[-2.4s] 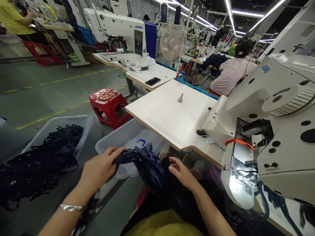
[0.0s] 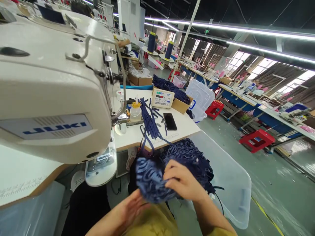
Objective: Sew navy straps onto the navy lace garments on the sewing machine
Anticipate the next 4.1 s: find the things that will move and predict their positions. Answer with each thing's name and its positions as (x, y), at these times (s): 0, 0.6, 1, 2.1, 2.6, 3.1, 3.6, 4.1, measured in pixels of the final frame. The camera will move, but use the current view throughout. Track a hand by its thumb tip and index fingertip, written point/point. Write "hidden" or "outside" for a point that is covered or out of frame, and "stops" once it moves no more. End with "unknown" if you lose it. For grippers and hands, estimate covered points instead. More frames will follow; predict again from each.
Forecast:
navy lace garment: (153, 180) (85, 222) (94, 223) (104, 188) stops
right hand: (166, 181)/(165, 183) outside/(87, 206) (109, 215)/(107, 218) (119, 166)/(110, 161) (114, 158)/(107, 163) (113, 156)/(113, 165) stops

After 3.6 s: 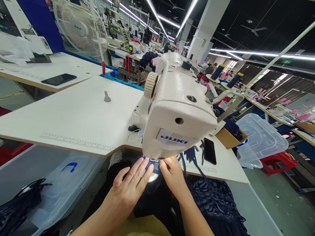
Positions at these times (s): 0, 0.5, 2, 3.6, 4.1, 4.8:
navy lace garment: (149, 185) (149, 183) (149, 201) hidden (158, 187) (157, 181)
navy strap: hidden hidden hidden (186, 151) (183, 156) (199, 160)
left hand: (143, 180)/(152, 167) (145, 179)/(151, 166) (139, 190)/(155, 180) unknown
right hand: (162, 160)/(160, 167) (162, 160)/(158, 166) (154, 168)/(150, 164) (177, 161)/(175, 164) (173, 165)/(170, 168) (196, 164)/(194, 163)

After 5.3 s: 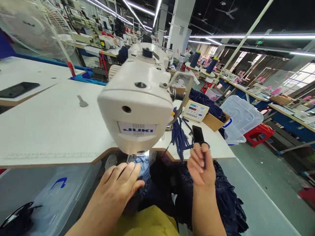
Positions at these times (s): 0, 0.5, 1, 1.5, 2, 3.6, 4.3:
navy lace garment: (139, 180) (138, 184) (136, 180) (141, 177) (145, 177) (145, 174) (147, 175)
navy strap: (204, 149) (154, 151) (153, 152) (149, 155) hidden hidden hidden
left hand: (143, 183)/(140, 166) (129, 185)/(143, 175) (128, 187)/(146, 177) (130, 183)/(145, 174) (133, 182)/(147, 171) (143, 172)/(144, 162) (142, 175)/(145, 165)
right hand: (210, 152)/(205, 154) (150, 153)/(153, 152) (146, 156)/(148, 155) (145, 157)/(148, 156) (149, 154)/(148, 154) (144, 148)/(138, 143) (146, 149)/(141, 150)

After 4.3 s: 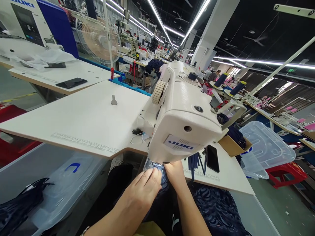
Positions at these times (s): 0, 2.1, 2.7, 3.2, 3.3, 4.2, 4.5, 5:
navy lace garment: (161, 185) (124, 185) (135, 201) (151, 203) (151, 203) (152, 212) (153, 210) (154, 206)
navy strap: hidden (171, 166) (177, 179) (155, 189) (155, 189) (156, 201) (159, 197) (163, 188)
right hand: (164, 158)/(158, 157) (193, 159)/(193, 162) (183, 182)/(180, 177) (158, 195)/(155, 191) (158, 196)/(154, 192) (161, 201)/(156, 202) (160, 196)/(159, 198) (166, 186)/(165, 184)

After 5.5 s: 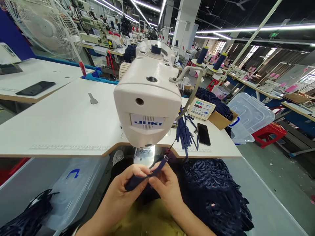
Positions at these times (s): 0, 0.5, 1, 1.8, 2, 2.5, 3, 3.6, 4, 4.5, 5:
navy lace garment: (143, 185) (141, 189) (143, 180) (148, 166) (149, 165) (147, 178) (146, 183) (147, 184) (146, 179) (146, 170) (147, 165)
navy strap: (160, 165) (166, 185) (157, 158) (154, 151) (155, 152) (159, 155) (166, 172) (169, 170) (158, 153) (155, 151) hidden
left hand: (147, 179)/(142, 183) (143, 182)/(142, 185) (142, 174)/(135, 168) (139, 173)/(150, 163) (142, 170)/(150, 159) (147, 173)/(148, 164) (142, 174)/(148, 170) (146, 175)/(146, 177) (134, 181)/(148, 176) (137, 177)/(149, 168) (143, 170)/(150, 159)
right hand: (151, 181)/(150, 172) (150, 181)/(152, 183) (150, 164)/(149, 163) (155, 147)/(156, 148) (154, 146)/(155, 148) (153, 163)/(152, 166) (151, 174)/(152, 173) (150, 173)/(149, 174) (149, 160)/(149, 157) (150, 156)/(152, 147) (153, 143)/(150, 145)

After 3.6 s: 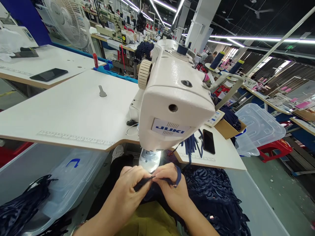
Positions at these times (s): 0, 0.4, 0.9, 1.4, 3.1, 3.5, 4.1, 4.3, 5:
navy lace garment: (152, 189) (151, 183) (150, 173) (152, 168) (148, 159) (152, 172) (156, 187) (155, 192) (158, 187)
navy strap: (176, 177) (164, 157) (161, 154) hidden hidden hidden hidden hidden hidden
left hand: (151, 178)/(150, 181) (138, 184)/(154, 180) (140, 178)/(154, 171) (148, 172)/(157, 162) unknown
right hand: (156, 178)/(155, 178) (155, 163)/(155, 159) (156, 158)/(159, 149) (159, 145)/(157, 147) (155, 155)/(156, 151) (151, 173)/(149, 170) (166, 170)/(158, 175) (164, 166)/(154, 179) (162, 164)/(161, 175)

